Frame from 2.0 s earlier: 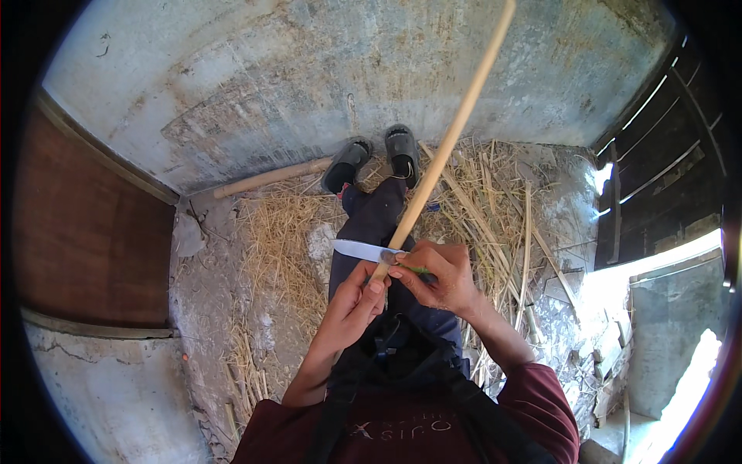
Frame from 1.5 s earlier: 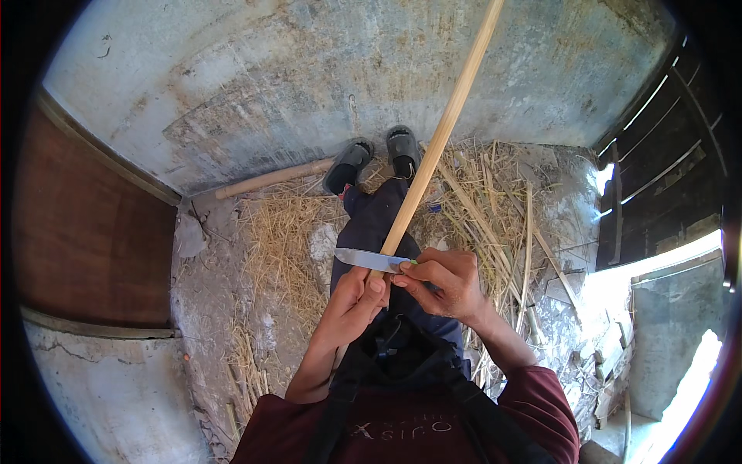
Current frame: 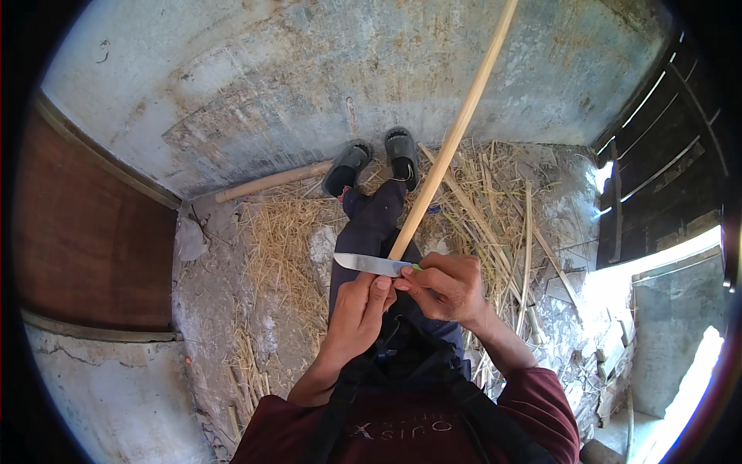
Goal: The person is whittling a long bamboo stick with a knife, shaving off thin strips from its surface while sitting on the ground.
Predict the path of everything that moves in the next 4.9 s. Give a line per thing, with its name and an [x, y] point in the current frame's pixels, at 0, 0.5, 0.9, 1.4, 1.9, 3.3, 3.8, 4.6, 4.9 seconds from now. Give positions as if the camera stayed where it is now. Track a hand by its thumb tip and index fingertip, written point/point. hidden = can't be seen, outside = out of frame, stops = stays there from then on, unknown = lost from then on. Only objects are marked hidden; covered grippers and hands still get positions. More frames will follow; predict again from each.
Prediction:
long bamboo stick: [431, 186] [441, 172] [440, 176] [453, 171] [456, 174] [439, 188] [426, 201] [405, 256] [421, 254]
green-handled knife: [383, 267] [388, 257] [477, 167] [386, 261] [384, 265] [444, 198] [486, 142] [476, 172] [471, 177]
left hand: [385, 276]/[397, 279] [395, 281]/[394, 270] [387, 282]/[387, 278] [391, 285]/[398, 278] [391, 285]/[394, 274] [372, 300]/[375, 290] [362, 309]/[366, 299] [364, 314]/[368, 309] [359, 320]/[364, 316]
right hand: [402, 283]/[409, 275] [408, 273]/[418, 268] [471, 193]/[479, 199] [406, 279]/[416, 272] [402, 281]/[415, 273] [456, 208]/[471, 213] [489, 156]/[499, 165] [477, 174]/[485, 180] [511, 157]/[514, 165]

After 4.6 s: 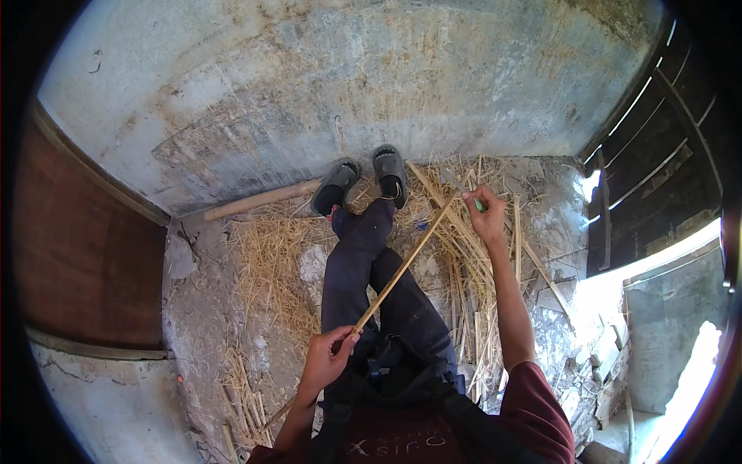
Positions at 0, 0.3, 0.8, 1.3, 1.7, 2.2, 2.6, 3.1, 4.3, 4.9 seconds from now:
long bamboo stick: [395, 277] [411, 274] [388, 234] [430, 206] [433, 207] [436, 200] [432, 195] [442, 192] [413, 213] [423, 230]
green-handled knife: [464, 190] [459, 196] [449, 210] [434, 228] [377, 279] [370, 287] [419, 238] [372, 289] [458, 182] [450, 186]
left hand: [356, 335]/[360, 330] [352, 341]/[357, 337] [342, 318]/[352, 318] [373, 296]/[389, 297] [380, 298]/[390, 299] [377, 295]/[386, 295] [378, 301]/[381, 291] [377, 301]/[381, 296] [351, 317]/[355, 309] [353, 327]/[351, 316]
right hand: [465, 193]/[472, 198] [498, 174]/[501, 182] [473, 215]/[477, 216] [435, 249]/[449, 242] [391, 299]/[400, 291] [388, 306]/[394, 300] [424, 259]/[437, 263] [392, 302]/[401, 300] [457, 198]/[464, 201] [452, 204]/[459, 204]

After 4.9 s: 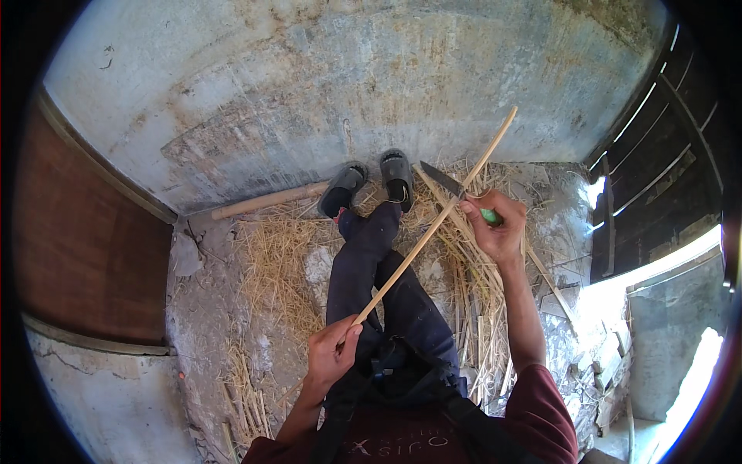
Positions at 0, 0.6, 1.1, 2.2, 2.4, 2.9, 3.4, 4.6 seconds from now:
long bamboo stick: [430, 232] [414, 240] [402, 244] [432, 230] [436, 240] [442, 237] [459, 244] [459, 198]
green-handled knife: [457, 189] [492, 161] hidden [468, 210] [471, 216] [481, 211] [542, 206] [402, 272]
left hand: [358, 325]/[357, 315] [348, 327]/[348, 320] [339, 329]/[340, 325] [377, 309]/[385, 304] [377, 318]/[381, 309] [365, 317]/[366, 300] [359, 296]/[355, 276] [382, 295]/[392, 299]
right hand: [459, 207]/[466, 207] [492, 175]/[498, 178] [525, 179]/[529, 181] [461, 220]/[445, 216] [455, 223]/[448, 228] [465, 219]/[456, 222] [509, 215]/[501, 207] [415, 287]/[425, 274]

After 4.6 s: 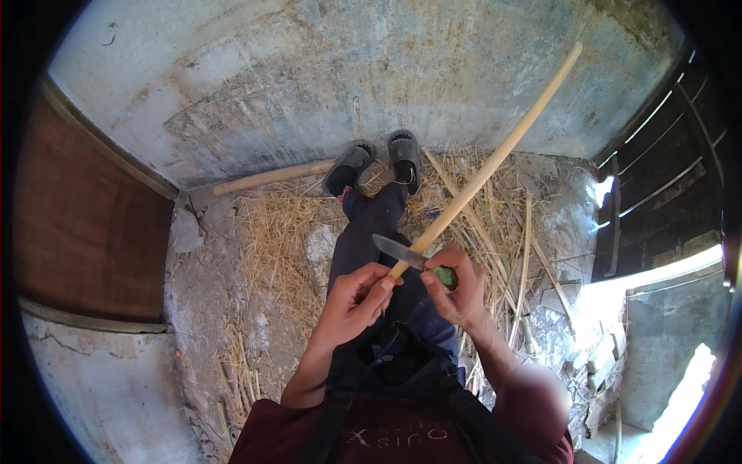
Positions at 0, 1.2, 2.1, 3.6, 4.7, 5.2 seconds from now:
long bamboo stick: [475, 183] [475, 170] [441, 170] [461, 185] [446, 175] [434, 160]
green-handled knife: [412, 258] hidden [381, 265] [391, 261] [391, 253] [384, 243]
left hand: [389, 280]/[399, 285] [392, 286]/[398, 281] [388, 285]/[392, 273] [378, 287]/[372, 279] [378, 276]/[368, 270] [384, 273]/[375, 274]
right hand: [424, 273]/[435, 261] [479, 236]/[484, 242] [395, 282]/[408, 276] [406, 274]/[415, 270] [425, 259]/[419, 259] [400, 258]/[406, 255]

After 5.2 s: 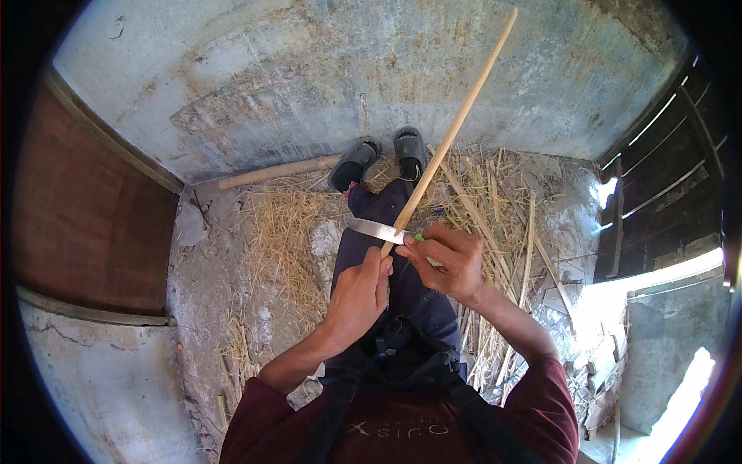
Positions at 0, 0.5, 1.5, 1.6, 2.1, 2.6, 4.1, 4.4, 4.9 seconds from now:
long bamboo stick: [439, 155] [455, 168] [468, 160] [471, 157] [466, 162] [483, 159] [478, 163] [478, 165] [441, 162]
green-handled knife: [390, 234] [400, 246] [408, 231] [416, 225] [404, 243] [420, 237] [398, 254] [401, 255] [546, 144]
left hand: [389, 264]/[380, 265] [385, 270]/[376, 261] [406, 266]/[400, 267] [410, 267]/[405, 267] [397, 269]/[388, 270] [411, 269]/[406, 272] [391, 278]/[391, 272] [393, 281]/[389, 276] [366, 283]/[362, 284]
right hand: [405, 250]/[411, 247] [420, 260]/[426, 254] [409, 253]/[415, 247] [415, 252]/[406, 256] [414, 259]/[424, 250] [425, 255]/[434, 253] [402, 271]/[433, 257] [405, 268]/[435, 251] [528, 178]/[530, 202]

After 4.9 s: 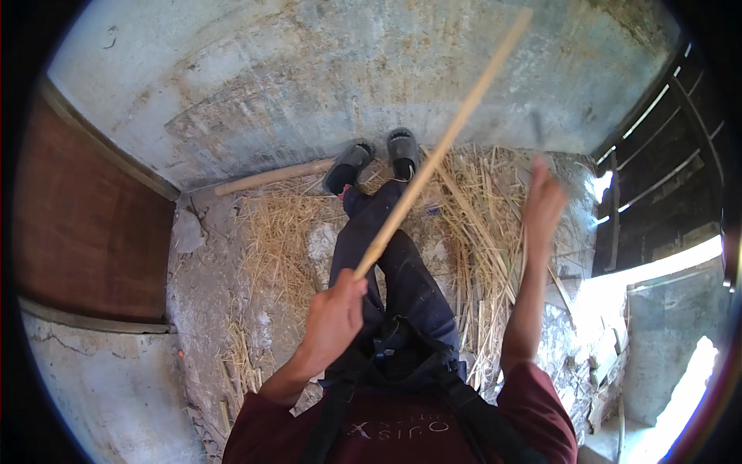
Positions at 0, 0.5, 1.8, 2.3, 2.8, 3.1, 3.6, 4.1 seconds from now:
long bamboo stick: [434, 160] [446, 154] [477, 160] [477, 167] [444, 157] [467, 163] [481, 162] [477, 161]
green-handled knife: [539, 139] [440, 238] [409, 254] [409, 256] [415, 258] [391, 267] [398, 267] [407, 257]
left hand: [361, 283]/[357, 284] [374, 266]/[379, 284] [399, 270]/[398, 286] [385, 272]/[379, 289] [371, 266]/[378, 290] [384, 273]/[406, 280] [392, 276]/[397, 297] [392, 273]/[395, 286]
right hand: [522, 174]/[524, 198] [438, 253]/[454, 247] [406, 266]/[441, 259] [423, 253]/[453, 249] [421, 265]/[445, 259] [396, 280]/[421, 266] [402, 274]/[435, 264] [408, 273]/[437, 267]

